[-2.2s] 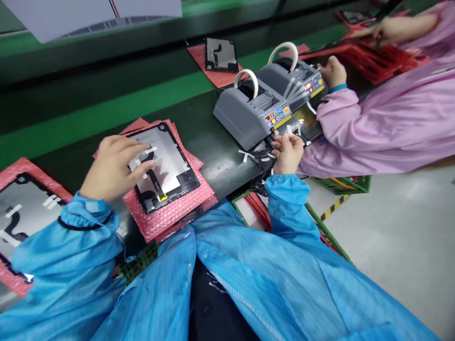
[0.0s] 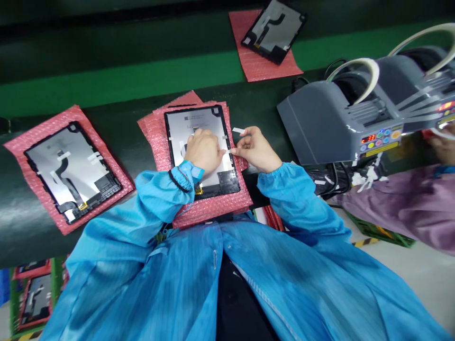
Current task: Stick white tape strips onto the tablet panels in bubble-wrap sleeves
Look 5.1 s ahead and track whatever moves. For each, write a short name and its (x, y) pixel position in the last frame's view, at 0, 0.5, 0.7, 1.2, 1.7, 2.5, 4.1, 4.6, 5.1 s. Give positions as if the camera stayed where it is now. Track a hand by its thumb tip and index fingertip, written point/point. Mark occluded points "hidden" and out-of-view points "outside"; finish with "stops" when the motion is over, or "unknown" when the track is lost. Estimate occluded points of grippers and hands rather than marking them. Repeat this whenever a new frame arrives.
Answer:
tablet display panel: (202, 152) (202, 152) (202, 152) (202, 152) (202, 152) (201, 167) (70, 166) stops
pink bubble-wrap sleeve: (204, 161) (204, 161) (204, 161) (204, 161) (204, 161) (198, 169) (73, 175) stops
tablet display panel: (274, 31) (274, 31) (274, 31) (274, 31) (274, 31) (274, 31) hidden (179, 30) (233, 132)
pink bubble-wrap sleeve: (262, 46) (262, 46) (262, 46) (262, 46) (262, 46) (262, 46) hidden (174, 79) (200, 161)
white tape strip: (238, 131) (231, 139) (227, 139) (226, 145) (227, 146) (86, 150) stops
white tape strip: (226, 152) (89, 155) stops
left hand: (222, 151)/(216, 155) (225, 135)/(218, 141) (221, 137)/(216, 143) (217, 142)/(215, 147) (220, 145)/(215, 143) (157, 153)/(157, 159) (94, 162)/(92, 152) (112, 77)/(137, 94) (173, 148)/(171, 151)
right hand: (226, 153)/(243, 136) (238, 138)/(235, 143) (232, 135)/(236, 140) (229, 144)/(231, 146) (219, 144)/(237, 152) (217, 152)/(225, 143) unknown

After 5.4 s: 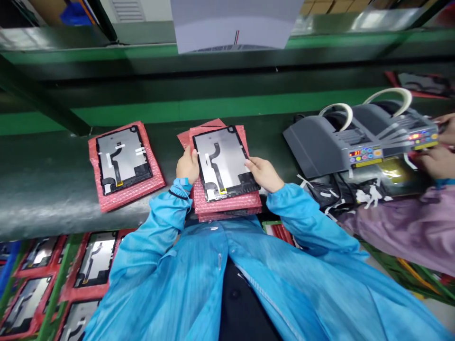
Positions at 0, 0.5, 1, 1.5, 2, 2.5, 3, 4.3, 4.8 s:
white tape strip: hidden (355, 172) (236, 145) (218, 150) stops
white tape strip: hidden hidden hidden hidden hidden (354, 171) (378, 172) (265, 138) (257, 143)
white tape strip: hidden hidden hidden hidden hidden hidden (357, 172) (250, 156) (245, 162)
left hand: (194, 151)/(191, 146) (200, 144)/(198, 138) (218, 167)/(220, 157) (219, 170)/(222, 158) (218, 167)/(221, 154) (214, 160)/(217, 149) (226, 149)/(223, 144) (248, 155)/(242, 160) (239, 160)/(236, 165)
right hand: (240, 159)/(243, 167) (363, 171)/(355, 179) (233, 145)/(241, 149) (222, 149)/(222, 153) (226, 149)/(240, 149) (356, 164)/(348, 177) (369, 168)/(370, 178) (250, 152)/(262, 144) (246, 161)/(257, 148)

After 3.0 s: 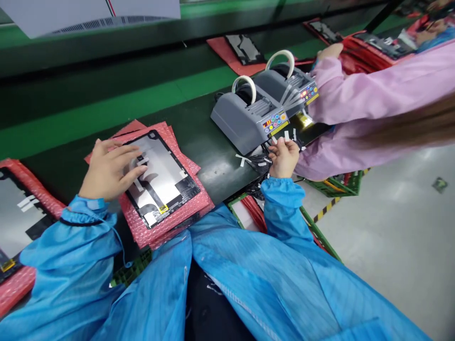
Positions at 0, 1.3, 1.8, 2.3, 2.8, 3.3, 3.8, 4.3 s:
white tape strip: (287, 135) (183, 136) (182, 142) (182, 143) (172, 157) (174, 160) stops
white tape strip: (274, 140) (178, 159) (180, 165) (177, 167) (173, 168) stops
left hand: (144, 165)/(144, 155) (175, 160)/(171, 167) (172, 165)/(172, 171) (170, 165)/(165, 168) (169, 156)/(166, 162) (168, 160)/(166, 166) (173, 162)/(168, 163) (121, 191)/(118, 199)
right hand: (280, 134)/(284, 142) (173, 158)/(186, 142) (179, 164)/(186, 146) (175, 162)/(188, 147) (169, 152)/(179, 159) (172, 159)/(179, 159) (169, 165)/(185, 158) (176, 153)/(179, 153)

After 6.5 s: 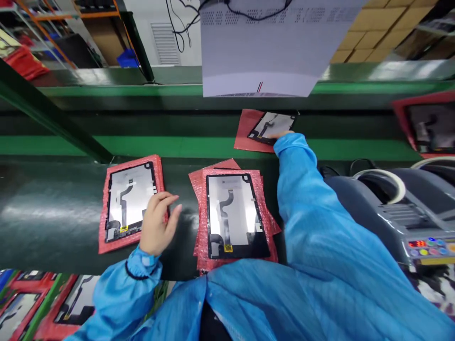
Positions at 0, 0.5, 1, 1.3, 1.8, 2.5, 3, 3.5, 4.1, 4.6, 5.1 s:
tablet display panel: hidden (261, 148) (256, 209) (239, 220) (239, 216) stops
pink bubble-wrap sleeve: hidden (243, 167) (235, 219) (236, 220) (235, 215) stops
white tape strip: hidden hidden hidden hidden (421, 271) (263, 213) (233, 201) (234, 199) stops
white tape strip: hidden hidden hidden hidden hidden hidden hidden hidden (408, 262) (447, 273) outside
left hand: (176, 205)/(179, 199) (219, 171)/(219, 170) (210, 226)/(204, 204) (205, 224)/(202, 204) (227, 213)/(231, 210) (223, 226)/(231, 207) (224, 227)/(234, 209) (222, 226)/(234, 208) (274, 238)/(272, 224) (281, 245)/(266, 231) (286, 230)/(277, 221)

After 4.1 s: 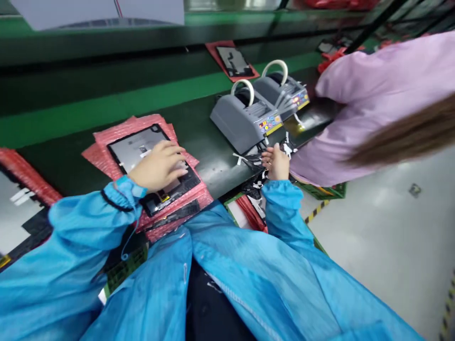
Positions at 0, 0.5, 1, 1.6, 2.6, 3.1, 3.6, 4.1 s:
white tape strip: (267, 142) (279, 138) (289, 134) (189, 126) (182, 137) (185, 138) (175, 149) (176, 152)
white tape strip: hidden hidden (271, 138) (185, 151) (184, 161) (183, 162) (24, 202) (24, 202)
left hand: (187, 169)/(188, 161) (200, 172)/(190, 171) (193, 157)/(190, 156) (180, 148)/(174, 157) (175, 159)/(173, 166) (173, 158)/(169, 159) (169, 146)/(167, 152) (169, 152)/(168, 158)
right hand: (274, 139)/(269, 151) (284, 136)/(279, 148) (272, 138)/(289, 144) (178, 148)/(198, 135) (181, 158)/(189, 141) (180, 154)/(192, 142) (174, 143)/(183, 148) (176, 151)/(180, 152)

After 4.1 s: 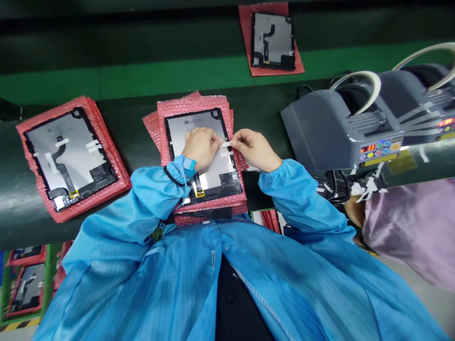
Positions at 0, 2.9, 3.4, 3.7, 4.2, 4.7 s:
tablet display panel: (274, 42) hidden (206, 142) (205, 162) stops
pink bubble-wrap sleeve: (269, 40) hidden (203, 153) (203, 164) stops
white tape strip: (227, 144) (89, 146) stops
white tape strip: hidden hidden hidden hidden (355, 171) (257, 143)
left hand: (219, 142)/(216, 148) (138, 137)/(132, 130) (171, 118)/(169, 137) (170, 142)/(171, 141) (184, 139)/(183, 139) (193, 157)/(200, 149)

